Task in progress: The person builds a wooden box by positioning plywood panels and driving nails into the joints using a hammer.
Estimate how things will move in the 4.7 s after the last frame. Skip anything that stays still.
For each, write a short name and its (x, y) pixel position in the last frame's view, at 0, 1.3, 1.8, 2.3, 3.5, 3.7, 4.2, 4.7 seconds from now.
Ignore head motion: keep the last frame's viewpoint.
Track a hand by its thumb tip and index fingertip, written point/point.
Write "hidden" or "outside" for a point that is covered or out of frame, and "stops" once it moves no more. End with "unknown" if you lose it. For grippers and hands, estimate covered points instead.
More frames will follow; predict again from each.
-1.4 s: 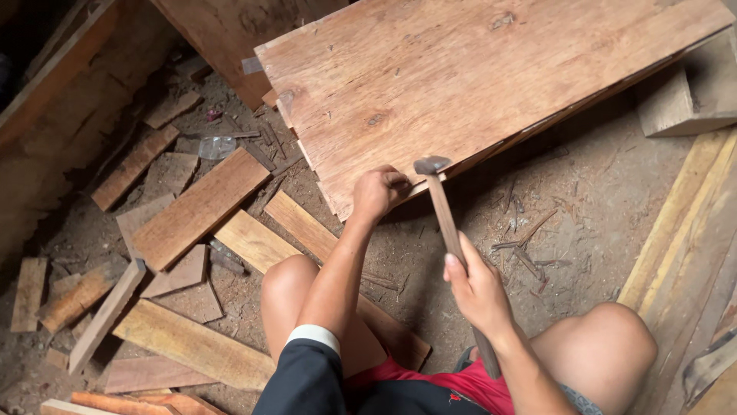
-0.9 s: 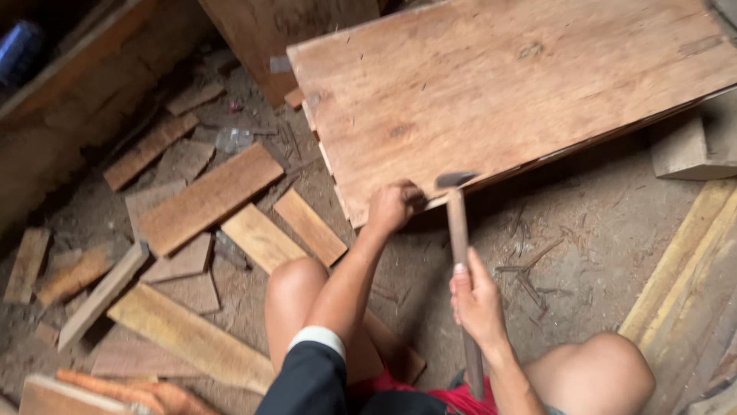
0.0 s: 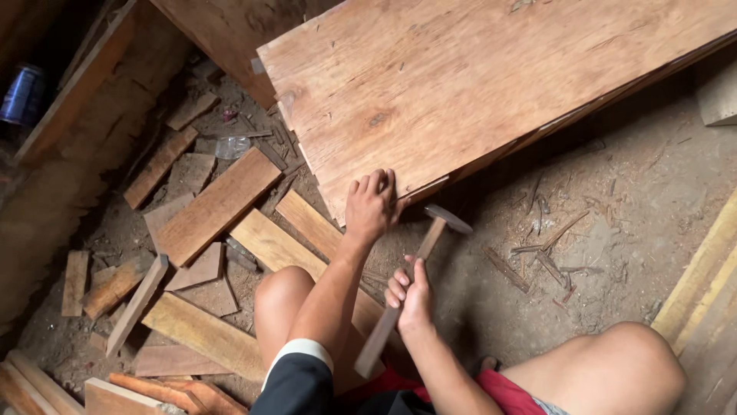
hammer with wooden handle: (419, 261) (430, 241) (456, 239) (442, 236) (475, 249) (437, 258) (434, 255) (474, 232)
left hand: (406, 198)/(389, 168) (403, 198)/(389, 170) (347, 169)/(334, 165) (344, 165)/(333, 165) (401, 194)/(374, 164) (400, 197)/(375, 165) (393, 193)/(374, 162) (400, 193)/(376, 165)
right hand: (419, 256)/(405, 257) (436, 235)/(424, 240) (440, 274)/(438, 264) (442, 258)/(445, 260) (458, 267)/(459, 270) (435, 257)/(426, 267) (434, 261)/(423, 270) (452, 260)/(456, 263)

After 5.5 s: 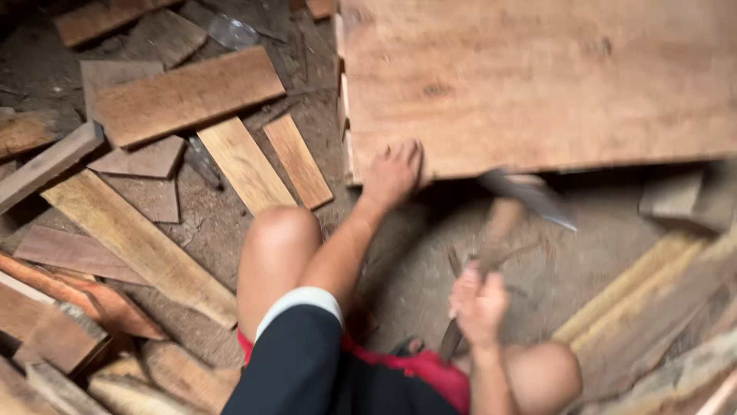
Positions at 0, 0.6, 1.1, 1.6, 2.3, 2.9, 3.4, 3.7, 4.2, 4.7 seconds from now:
hammer with wooden handle: (489, 251) (585, 352) (445, 236) (436, 245) (441, 253) (427, 253) (407, 269) (411, 273) (503, 263) (481, 238)
left hand: (427, 181)/(418, 143) (378, 128)/(350, 133) (374, 131)/(348, 135) (380, 126)/(347, 115) (382, 140)/(402, 121) (384, 112)/(380, 125) (431, 134)/(421, 141) (428, 139)/(426, 143) (473, 171)/(476, 166) (469, 172)/(474, 167)
right hand: (472, 277)/(469, 284) (468, 253)/(463, 257) (437, 243)/(444, 251) (432, 253)/(435, 264) (447, 230)/(434, 242) (432, 244)/(427, 251) (412, 257)/(405, 266) (411, 263)/(406, 269) (482, 284)/(482, 270) (474, 251)/(474, 247)

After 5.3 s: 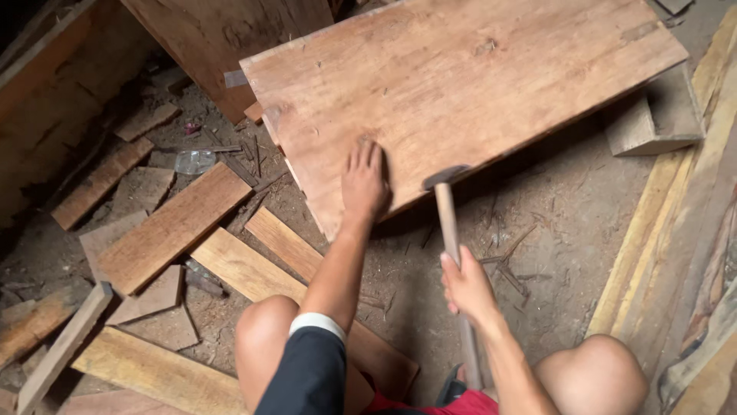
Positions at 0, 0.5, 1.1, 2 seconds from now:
hammer with wooden handle: (451, 244) (565, 206) (448, 236) (474, 361)
left hand: (375, 172)/(376, 144) (379, 170)/(376, 141) (378, 170)/(377, 141) (406, 274)/(405, 246)
right hand: (450, 254)/(451, 256) (483, 264)/(486, 267) (441, 250)/(452, 251) (454, 358)/(465, 371)

